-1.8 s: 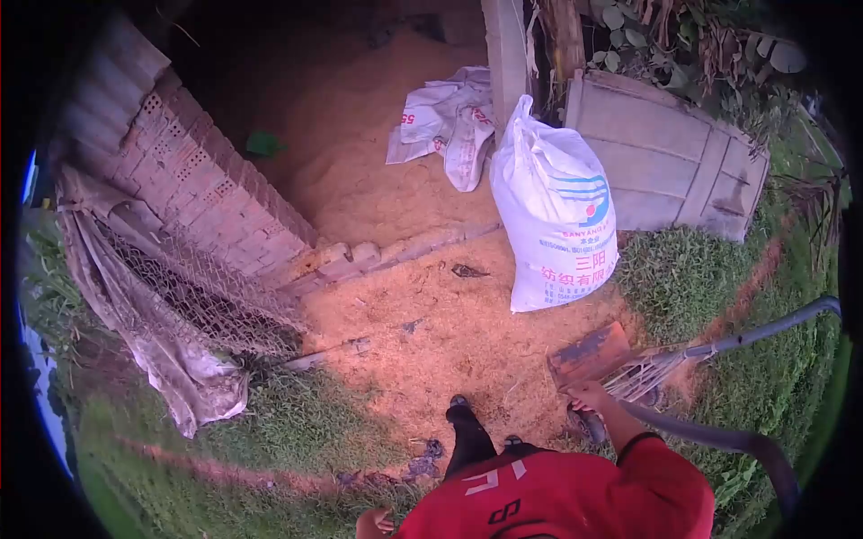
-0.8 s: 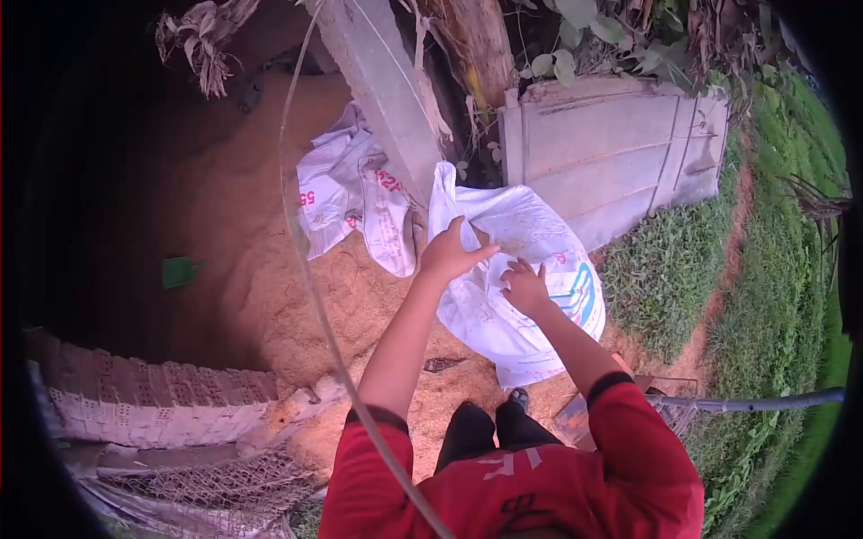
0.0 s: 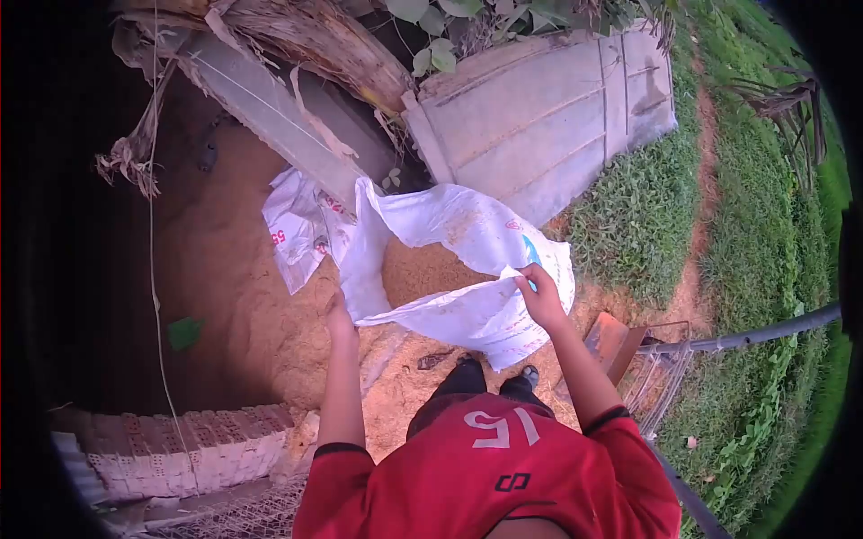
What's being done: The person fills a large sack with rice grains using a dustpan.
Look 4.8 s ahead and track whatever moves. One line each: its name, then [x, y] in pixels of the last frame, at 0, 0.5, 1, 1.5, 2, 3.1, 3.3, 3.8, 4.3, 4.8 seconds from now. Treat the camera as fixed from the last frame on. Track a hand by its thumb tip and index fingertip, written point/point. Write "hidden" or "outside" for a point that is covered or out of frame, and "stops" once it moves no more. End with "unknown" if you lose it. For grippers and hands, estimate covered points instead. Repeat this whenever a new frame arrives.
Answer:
large white sack of rice grains: [456, 272] [489, 290] [542, 336] [526, 326] [562, 346] [620, 376] [625, 377] [621, 369] [620, 363] [630, 392]
left hand: [340, 292]/[351, 290] [440, 338]/[451, 338] [506, 327]/[486, 281] [488, 261]/[498, 264] [553, 258]/[559, 262] [607, 310]/[609, 316] [630, 317]/[629, 329] [612, 307]/[611, 312] [581, 316]/[584, 307] [553, 344]/[561, 317]
right hand: [517, 279]/[519, 279] [613, 304]/[614, 310] [654, 358]/[650, 362] [613, 362]/[613, 365] [701, 387]/[696, 388] [736, 409]/[731, 407] [742, 400]/[739, 402] [714, 422]/[722, 418] [645, 445]/[641, 441] [628, 529]/[639, 525]

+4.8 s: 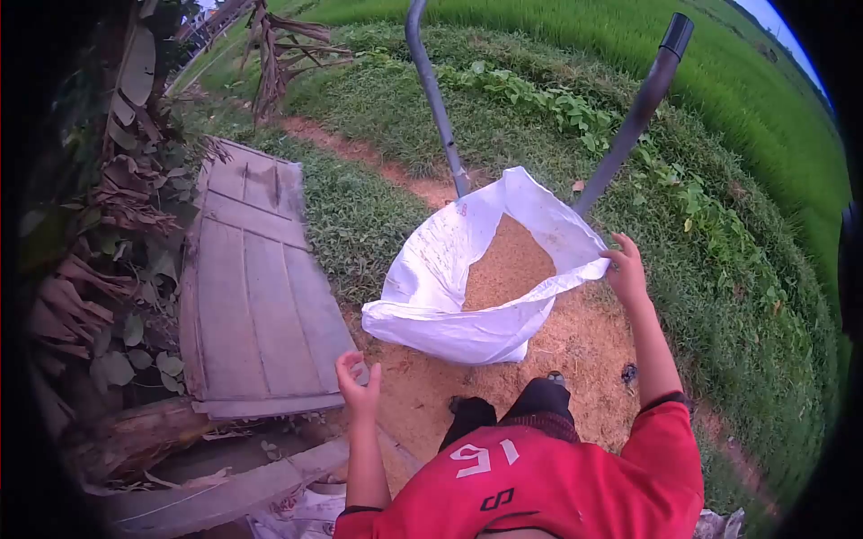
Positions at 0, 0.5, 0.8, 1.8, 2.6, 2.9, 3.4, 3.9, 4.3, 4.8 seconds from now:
large white sack of rice grains: [483, 272] [458, 276] [458, 285] [456, 306] [462, 289] [447, 292] [460, 287] stops
left hand: [376, 366]/[355, 355] [532, 297]/[503, 278] [509, 283]/[493, 267] [503, 374]/[452, 343] [390, 327]/[357, 352] [406, 327]/[364, 347] [545, 321]/[533, 313] [627, 378]/[604, 378] [619, 505]/[601, 517] outside
right hand: [610, 266]/[605, 254] [642, 260]/[638, 241] [660, 249]/[657, 238] [468, 205]/[438, 203] [506, 269]/[488, 273] [437, 202]/[405, 192] [449, 239]/[426, 213] [543, 319]/[500, 280] [547, 500]/[509, 495] [456, 515]/[433, 496]

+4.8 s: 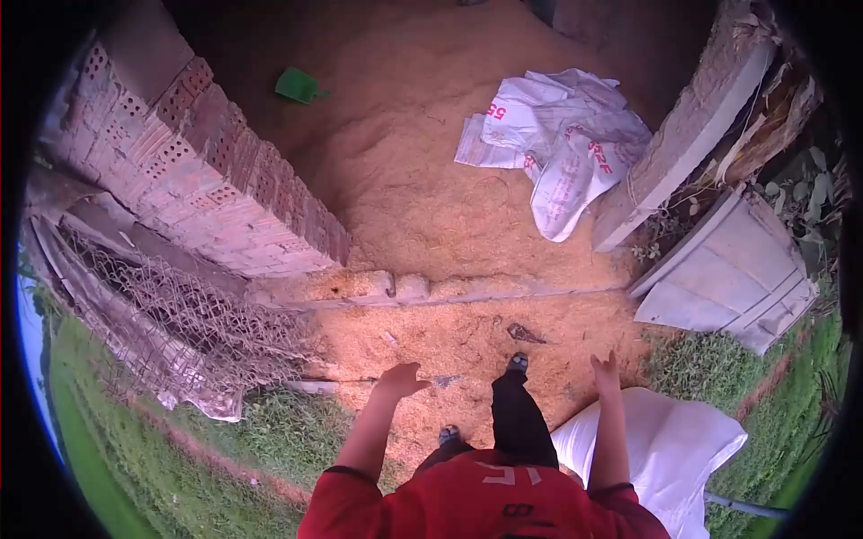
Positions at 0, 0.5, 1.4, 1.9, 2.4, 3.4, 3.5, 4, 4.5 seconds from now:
green plastic dustpan: [297, 86] [297, 86] [297, 86] [297, 86] [297, 86] [396, 59] [417, 60] [461, 70] [464, 52]
left hand: [429, 387]/[417, 366] [443, 233]/[425, 232] [352, 77]/[350, 84] [296, 74]/[300, 78] [288, 93]/[287, 102] [382, 53]/[379, 58] [402, 59]/[397, 64] [445, 73]/[446, 77] [453, 52]/[453, 53]
right hand: [591, 356]/[612, 346] [555, 178]/[564, 177] [460, 80]/[459, 89] [377, 59]/[384, 63] [354, 72]/[361, 76] [407, 60]/[402, 70] [417, 60]/[410, 67] [460, 71]/[454, 74] [467, 48]/[463, 52]

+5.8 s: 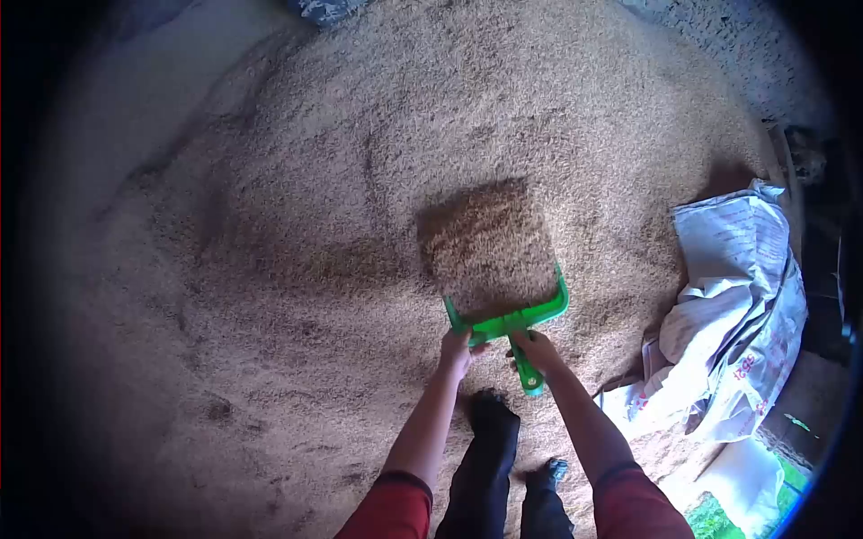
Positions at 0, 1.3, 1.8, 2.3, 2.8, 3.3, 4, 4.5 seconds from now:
large white sack of rice grains: [742, 482] [742, 482] [742, 482] [742, 482] [742, 482] [742, 482] [759, 507] [757, 477]
green plastic dustpan: [499, 290] [571, 372] [689, 509] outside hidden hidden hidden hidden
left hand: [470, 326]/[474, 327] [539, 434]/[542, 418] outside outside outside/[695, 533] [754, 522]/[756, 513] unknown
right hand: [515, 332]/[513, 340] [569, 479]/[565, 433] outside/[659, 532] outside outside unknown

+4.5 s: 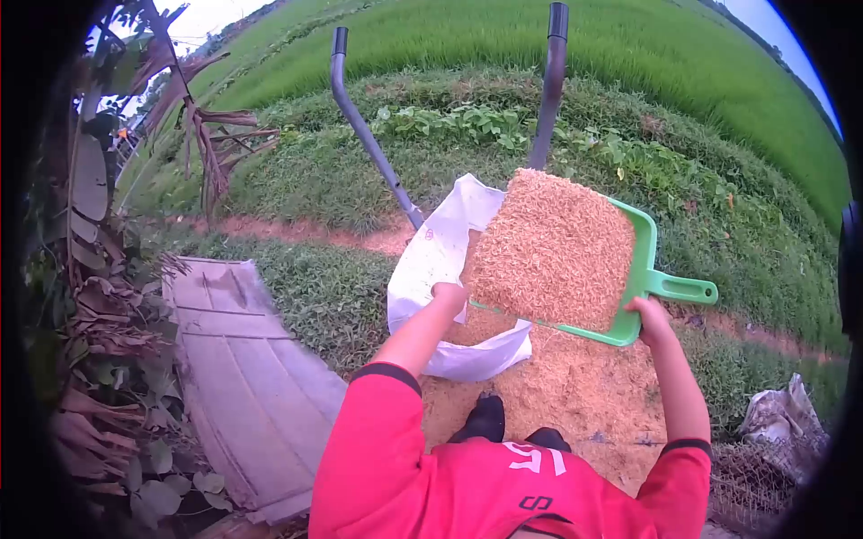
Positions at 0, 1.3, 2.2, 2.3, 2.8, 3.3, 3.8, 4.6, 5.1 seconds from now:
large white sack of rice grains: [445, 280] [461, 297] [445, 318] stops
green plastic dustpan: [577, 265] [478, 227] [515, 234] [510, 246] [506, 526] outside outside outside outside
left hand: [453, 308]/[453, 298] [340, 276]/[348, 290] [391, 363]/[390, 366] [431, 395]/[431, 396] [551, 527]/[538, 522] outside outside unknown
right hand: [630, 303]/[627, 296] [487, 223]/[497, 222] [567, 232]/[564, 221] [572, 249]/[564, 232] [538, 498]/[523, 487] outside outside outside outside

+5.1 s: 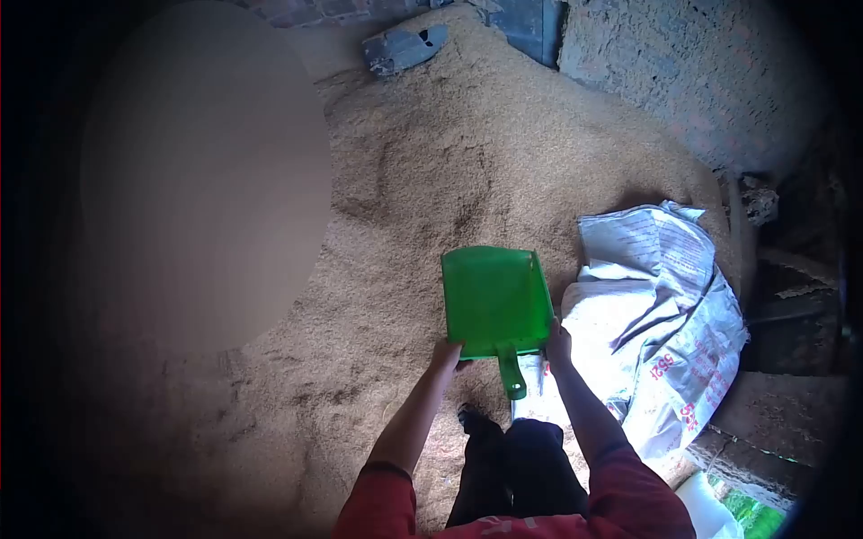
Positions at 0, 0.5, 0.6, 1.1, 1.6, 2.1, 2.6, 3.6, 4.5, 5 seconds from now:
green plastic dustpan: [498, 306] [494, 201] [492, 185] [500, 192] [493, 148] [495, 153] [500, 178] [520, 188] [605, 401] outside
left hand: [464, 338]/[465, 344] [468, 208]/[470, 217] [468, 192]/[471, 200] [474, 202]/[471, 204] [467, 147]/[468, 149] [467, 156]/[467, 159] [478, 173]/[478, 172] [404, 322]/[398, 321] [404, 393]/[397, 383] [606, 483]/[605, 468]
right hand: [555, 318]/[544, 329] [534, 207]/[532, 218] [531, 183]/[531, 194] [535, 189]/[535, 196] [525, 135]/[525, 144] [526, 129]/[526, 139] [521, 212]/[525, 215] [521, 224]/[525, 220] [592, 463]/[601, 447] outside

